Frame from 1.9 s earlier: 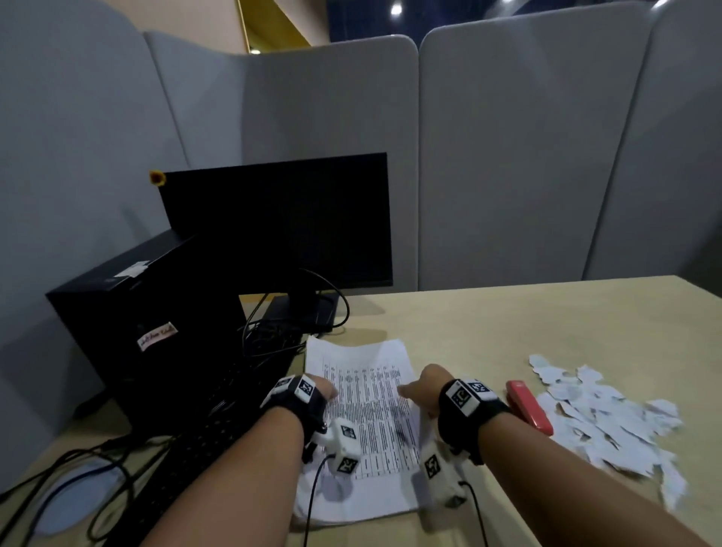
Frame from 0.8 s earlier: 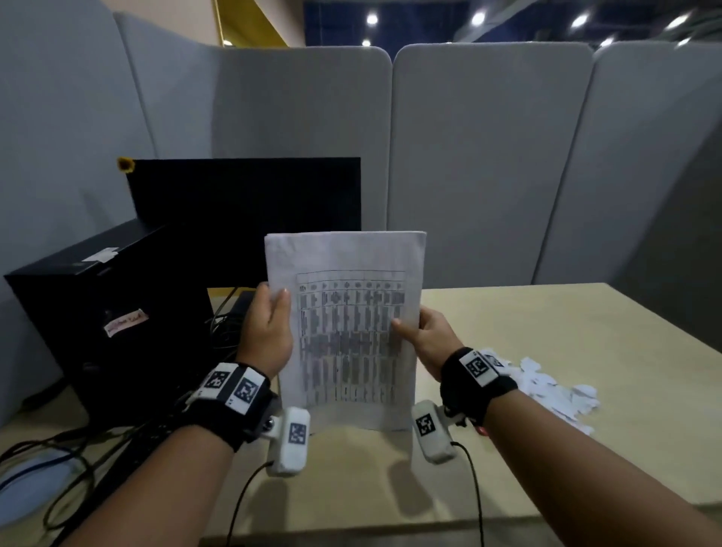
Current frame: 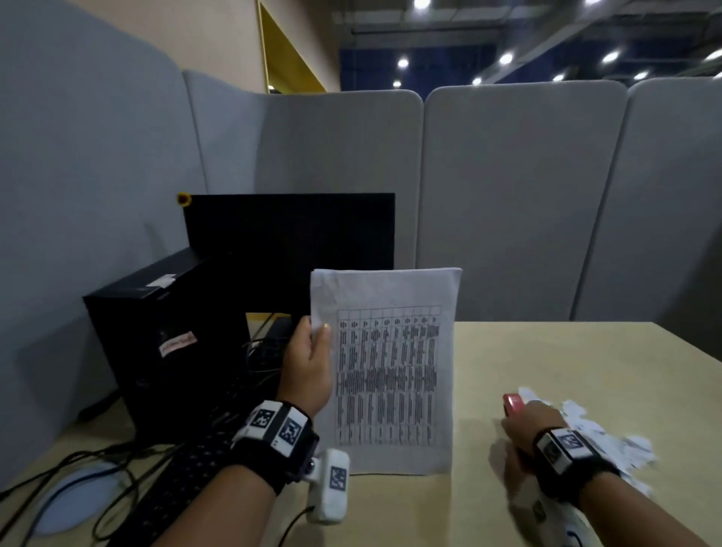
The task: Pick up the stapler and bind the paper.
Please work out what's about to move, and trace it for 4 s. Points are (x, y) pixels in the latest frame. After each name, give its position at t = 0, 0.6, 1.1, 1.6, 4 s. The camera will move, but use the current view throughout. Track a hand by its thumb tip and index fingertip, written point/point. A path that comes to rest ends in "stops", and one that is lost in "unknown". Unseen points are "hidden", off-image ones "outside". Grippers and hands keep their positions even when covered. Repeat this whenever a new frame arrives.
stack of printed paper: (386, 371) (419, 372) (429, 382) (427, 385) (366, 463)
red stapler: (514, 411) (481, 209) (405, 231) (394, 233) hidden
left hand: (327, 324)/(336, 337) (369, 325)/(378, 331) (373, 327)/(379, 340) (374, 328)/(380, 338) (335, 405)/(326, 405)
right hand: (511, 420)/(516, 413) (479, 183)/(497, 175) (407, 214)/(423, 203) (392, 222)/(406, 210) (466, 398)/(486, 414)

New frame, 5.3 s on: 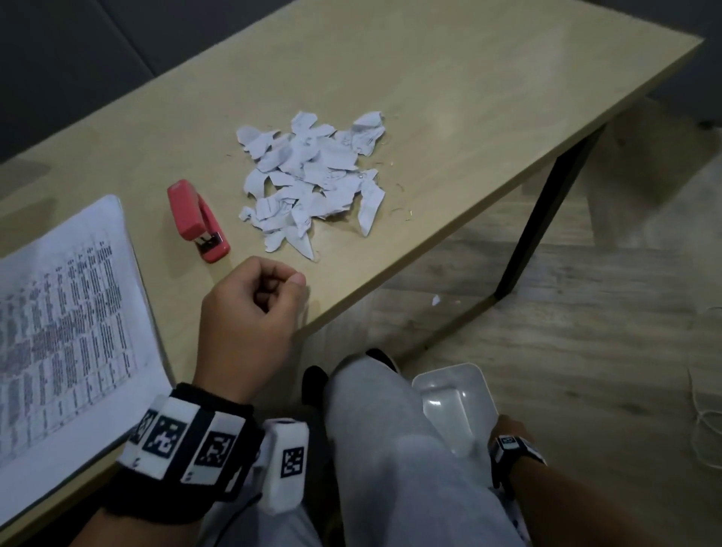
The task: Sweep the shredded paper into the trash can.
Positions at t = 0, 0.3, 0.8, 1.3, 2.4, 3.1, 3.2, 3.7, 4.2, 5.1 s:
pile of shredded white paper: (310, 180) (310, 180) (309, 172) (304, 175) (308, 172) (300, 169) (299, 168) (294, 168) (298, 155) (296, 157)
white plastic trash can: (455, 412) (455, 384) (425, 315) (441, 326) (435, 323) (436, 316) (438, 314) (450, 315) (435, 308) (432, 313)
left hand: (297, 277)/(298, 284) (304, 272)/(303, 278) (336, 253)/(328, 217) (405, 288)/(425, 261) (397, 261)/(398, 209) (404, 255)/(396, 202) (412, 265)/(410, 221) (426, 263)/(439, 198) (316, 222)/(299, 177) (384, 237)/(372, 180)
right hand: (492, 438)/(499, 425) (494, 403)/(498, 393) (473, 292)/(476, 287) (475, 288)/(479, 282) (480, 268)/(482, 267) (488, 257)/(489, 258) (487, 254)/(489, 254) (488, 251)/(492, 255) (479, 247)/(487, 249) (475, 254)/(487, 258)

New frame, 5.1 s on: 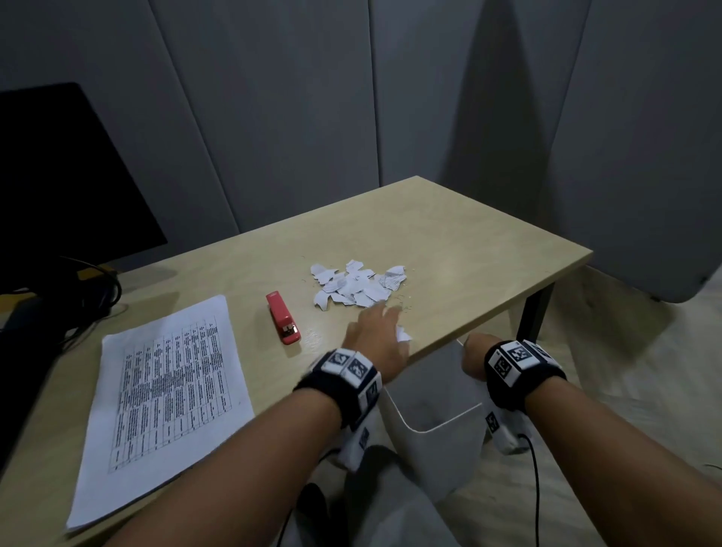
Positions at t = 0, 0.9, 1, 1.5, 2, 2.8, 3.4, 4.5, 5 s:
white plastic trash can: (434, 406) (447, 399) (451, 402) (462, 406) (460, 400) (470, 428) (459, 392) (447, 400) (458, 408)
left hand: (406, 337)/(400, 304) (417, 335)/(412, 312) (432, 348)/(429, 320) (456, 337)/(458, 310) (457, 335)/(462, 314) (481, 394)/(487, 363) (434, 324)/(429, 310) (377, 329)/(363, 322) (446, 365)/(445, 350)
right hand: (465, 362)/(473, 366) (483, 361)/(488, 361) (478, 360)/(485, 362) (487, 352)/(490, 358) (489, 349)/(494, 355) (485, 354)/(492, 358) (493, 347)/(498, 352) (484, 354)/(486, 361) (476, 357)/(482, 360)

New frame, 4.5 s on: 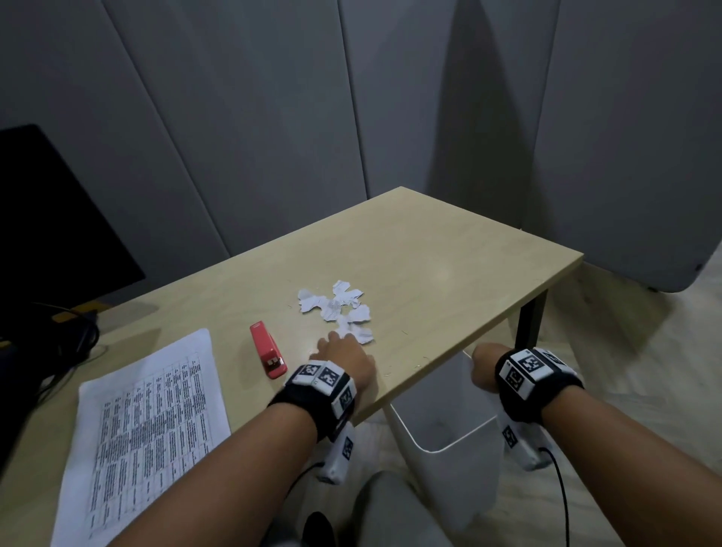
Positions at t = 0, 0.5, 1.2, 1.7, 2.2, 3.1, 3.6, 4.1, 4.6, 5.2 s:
pile of shredded white paper: (340, 310) (335, 303) (335, 303) (329, 298) (398, 330) (340, 288) (341, 287) (341, 287) (341, 287) (403, 308)
white plastic trash can: (446, 423) (458, 431) (459, 431) (446, 426) (449, 425) (450, 421) (454, 422) (466, 425) (454, 415) (452, 418)
left hand: (366, 356)/(351, 348) (440, 392)/(438, 374) (443, 396)/(440, 371) (377, 316)/(365, 293) (410, 379)/(404, 358) (336, 294)/(306, 287) (400, 341)/(378, 313) (463, 394)/(452, 350) (324, 287)/(296, 279) (408, 324)/(393, 298)

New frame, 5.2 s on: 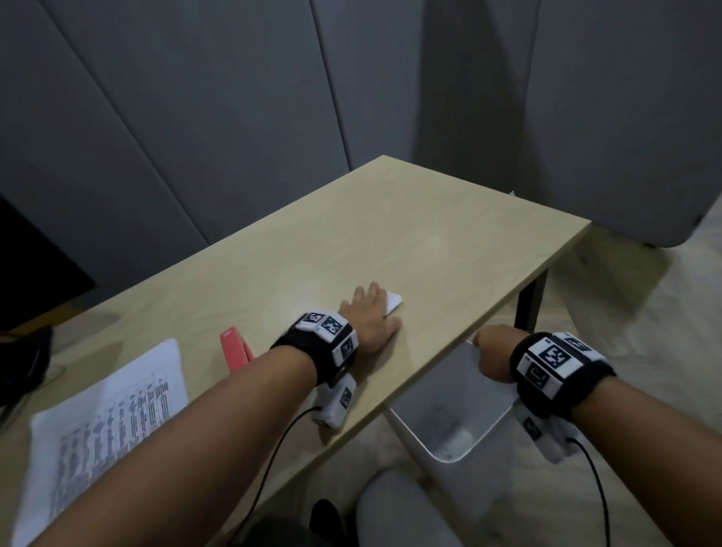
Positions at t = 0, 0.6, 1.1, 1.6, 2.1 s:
pile of shredded white paper: (391, 301) (433, 386) (472, 465) (474, 481) (475, 493)
white plastic trash can: (453, 420) (470, 430) (466, 430) (464, 409) (466, 456)
left hand: (398, 318)/(381, 288) (471, 425)/(470, 365) (416, 369)/(399, 322) (512, 469)/(495, 388) outside/(377, 497)
right hand: (486, 356)/(487, 362) (490, 368)/(494, 362) (511, 397)/(510, 399) (507, 383)/(508, 387) (512, 459)/(513, 461)

